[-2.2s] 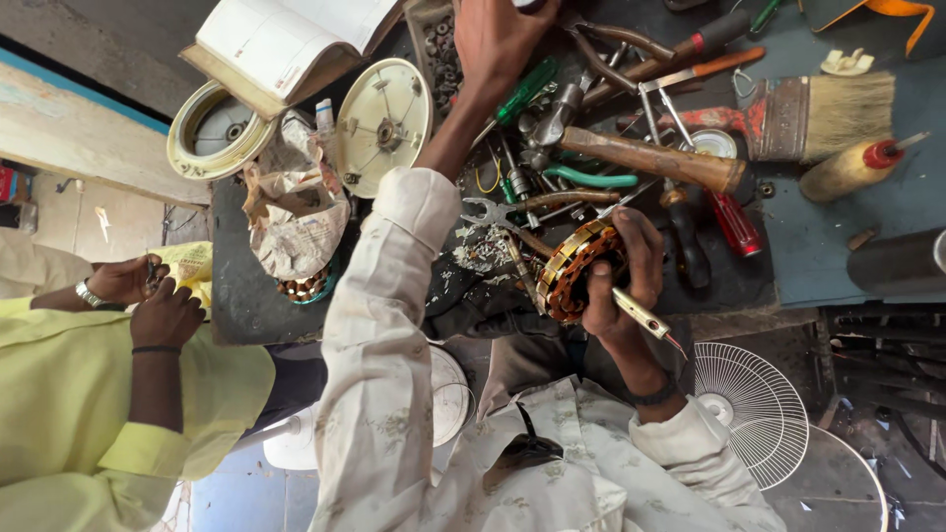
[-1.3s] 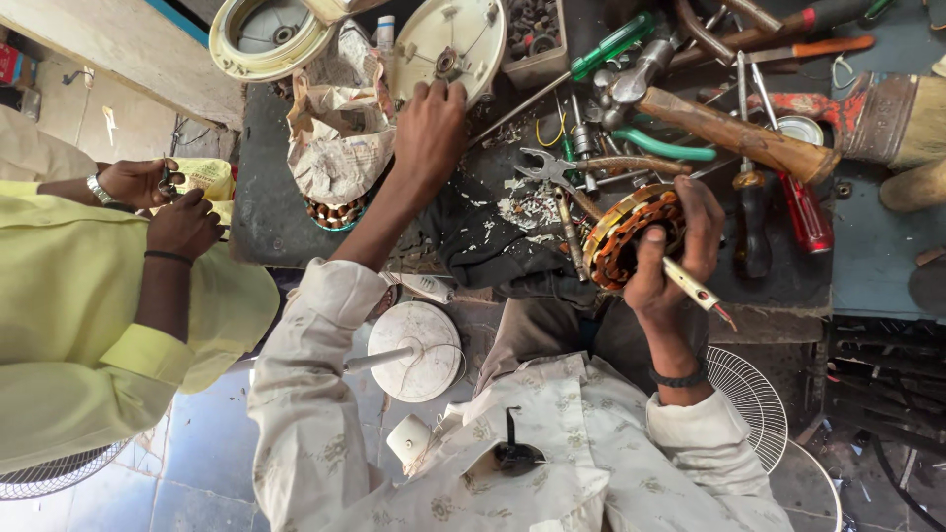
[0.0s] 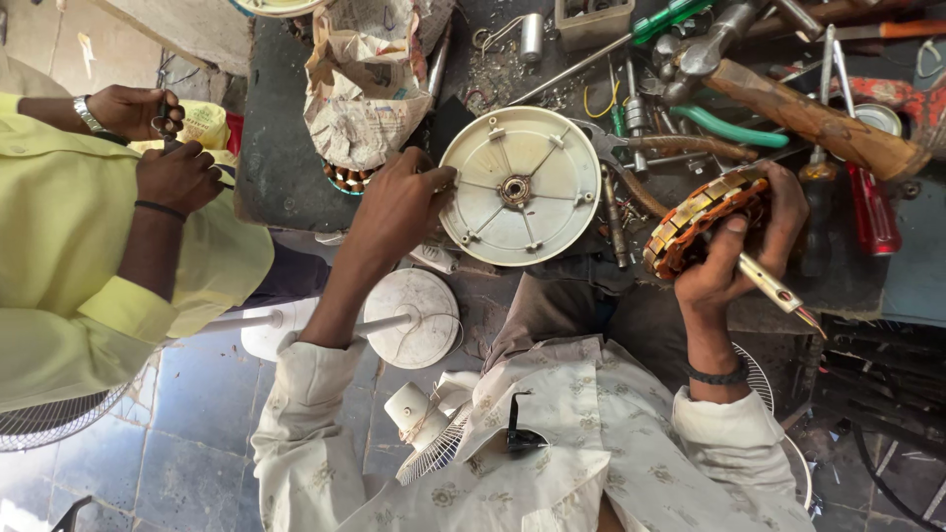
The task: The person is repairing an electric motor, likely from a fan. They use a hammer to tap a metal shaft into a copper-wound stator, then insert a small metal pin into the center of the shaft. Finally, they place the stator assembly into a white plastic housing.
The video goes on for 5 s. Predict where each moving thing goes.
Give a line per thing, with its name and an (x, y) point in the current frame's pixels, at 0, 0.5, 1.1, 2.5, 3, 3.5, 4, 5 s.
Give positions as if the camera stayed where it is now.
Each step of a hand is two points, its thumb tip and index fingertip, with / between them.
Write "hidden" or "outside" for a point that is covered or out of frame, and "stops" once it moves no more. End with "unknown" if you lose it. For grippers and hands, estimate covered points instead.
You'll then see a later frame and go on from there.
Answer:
copper-wound stator with shaft: (707, 223) (731, 218) (698, 194) (601, 168) (585, 174) (585, 172) (577, 172) (518, 170)
shallow cream motor cover: (519, 186) (528, 185) (520, 174) (525, 180) (544, 171) (542, 172) (546, 171) (523, 182)
left hand: (448, 197)/(449, 175) (470, 171)/(466, 158) (641, 200)/(658, 171) (501, 218)/(449, 172) (539, 219)/(492, 168) (535, 216)/(497, 174) (540, 219)/(509, 195) (548, 180)/(491, 86)
right hand: (735, 219)/(775, 164) (786, 184)/(782, 132) (746, 167)/(702, 108) (619, 136)/(603, 100) (610, 147)/(586, 101) (607, 143)/(589, 97) (598, 151)/(592, 102) (495, 164)/(502, 120)

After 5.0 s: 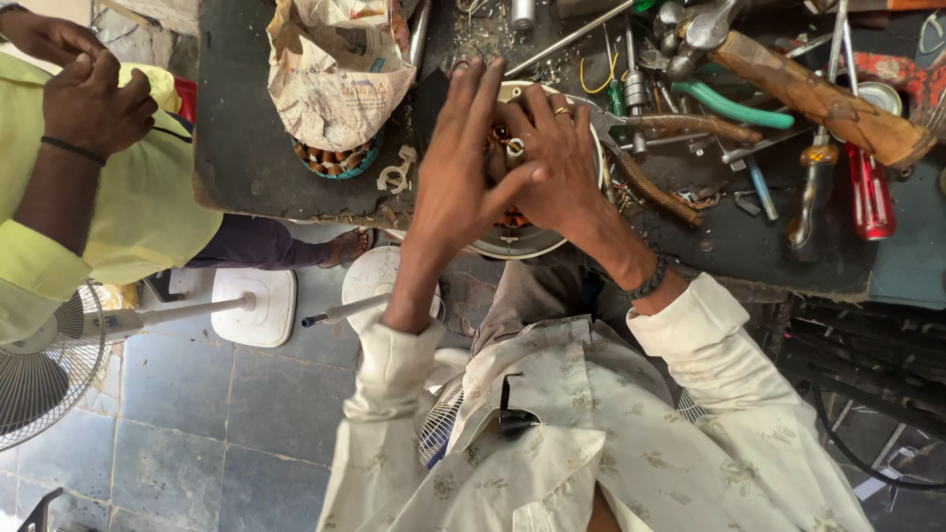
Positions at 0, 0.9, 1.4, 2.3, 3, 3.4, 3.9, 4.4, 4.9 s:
copper-wound stator with shaft: (511, 160) (530, 165) (541, 181) (536, 178) (524, 196) stops
deep cream motor housing: outside outside outside outside outside outside outside outside (655, 29)
crumpled newspaper wrapper: (338, 77) (338, 77) (338, 77) (338, 77) (338, 77) (338, 77) (282, 81) (197, 142) (197, 142)
left hand: (546, 172)/(486, 69) (549, 169)/(528, 76) (531, 162)/(512, 129) (526, 163)/(503, 137) (487, 160)/(483, 135) outside outside outside (431, 53)/(468, 36)
right hand: (488, 154)/(496, 107) (515, 177)/(530, 89) (721, 160)/(723, 137) (719, 173)/(722, 161) (727, 173)/(729, 157) (731, 165)/(730, 155) (726, 170)/(727, 155) (736, 170)/(750, 151) (643, 139)/(782, 60)

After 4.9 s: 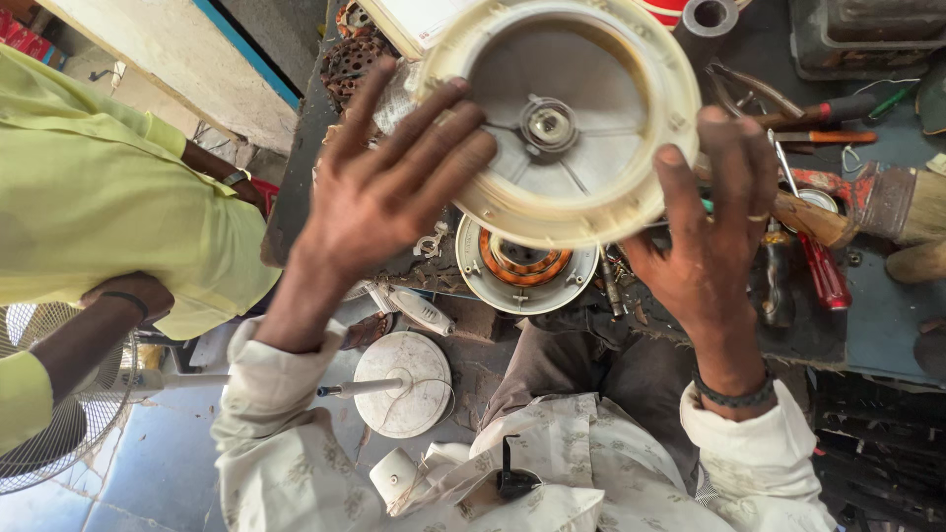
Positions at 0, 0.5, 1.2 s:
deep cream motor housing: (559, 118) (654, 132) (645, 150)
left hand: (460, 149)/(484, 139) (504, 177)/(485, 117) (528, 224)/(530, 199)
right hand: (604, 209)/(673, 155) (686, 190)/(742, 160) (720, 199)/(691, 140)

